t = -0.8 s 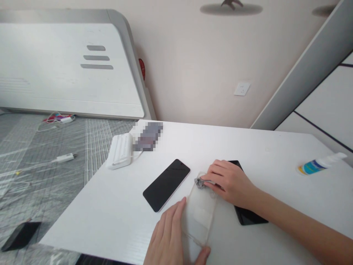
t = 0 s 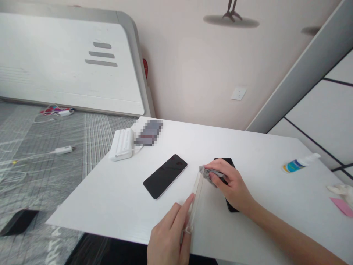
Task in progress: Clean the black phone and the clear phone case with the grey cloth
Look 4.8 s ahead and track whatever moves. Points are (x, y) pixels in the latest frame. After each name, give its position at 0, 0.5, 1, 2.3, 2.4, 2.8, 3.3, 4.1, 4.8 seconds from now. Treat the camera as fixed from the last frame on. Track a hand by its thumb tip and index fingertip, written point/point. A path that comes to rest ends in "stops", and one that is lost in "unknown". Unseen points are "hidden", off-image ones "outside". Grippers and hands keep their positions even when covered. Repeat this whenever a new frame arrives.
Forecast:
clear phone case: (195, 200) (197, 202) (200, 196) (197, 204) (198, 200) (201, 199) (197, 202) (198, 205) (196, 208)
grey cloth: (208, 173) (208, 172) (190, 221) (208, 173) (196, 204) (190, 226) (203, 178) (207, 179) (206, 180)
left hand: (184, 223)/(194, 198) (188, 219)/(193, 203) (187, 219)/(193, 202) (189, 217)/(194, 205) (190, 217)/(195, 205) (189, 218)/(194, 209) (188, 217)/(193, 206) (190, 218)/(196, 206) (191, 217)/(194, 211)
right hand: (211, 173)/(204, 169) (215, 180)/(205, 175) (207, 208)/(196, 203) (213, 183)/(203, 178) (208, 200)/(198, 194) (206, 211)/(195, 206) (209, 185)/(201, 181) (206, 190)/(201, 182) (195, 213)/(188, 193)

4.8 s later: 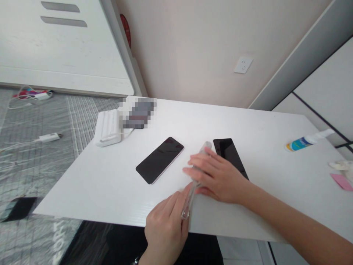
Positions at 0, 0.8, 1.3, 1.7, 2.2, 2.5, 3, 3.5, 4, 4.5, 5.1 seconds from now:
clear phone case: (192, 191) (195, 190) (192, 199) (191, 205) (210, 180) (199, 198) (199, 193) (210, 174) (198, 197) (199, 193) (207, 172)
grey cloth: (202, 163) (210, 159) (200, 175) (201, 178) (199, 179) (211, 171) (200, 175) (198, 175) (208, 172) (212, 165) (198, 174)
left hand: (186, 201)/(190, 194) (182, 202)/(191, 189) (186, 202)/(190, 194) (186, 202)/(190, 199) (185, 202)/(190, 209) (188, 202)/(193, 197) (184, 201)/(190, 202) (183, 203)/(187, 214) (186, 200)/(193, 196) (187, 201)/(195, 186) (182, 203)/(187, 213)
right hand: (190, 197)/(183, 178) (192, 203)/(188, 170) (192, 224)/(185, 180) (190, 235)/(184, 184) outside/(182, 214) (194, 227)/(194, 187) (195, 264)/(181, 194) outside/(181, 207) (196, 223)/(187, 167) (197, 219)/(193, 163) outside/(178, 198)

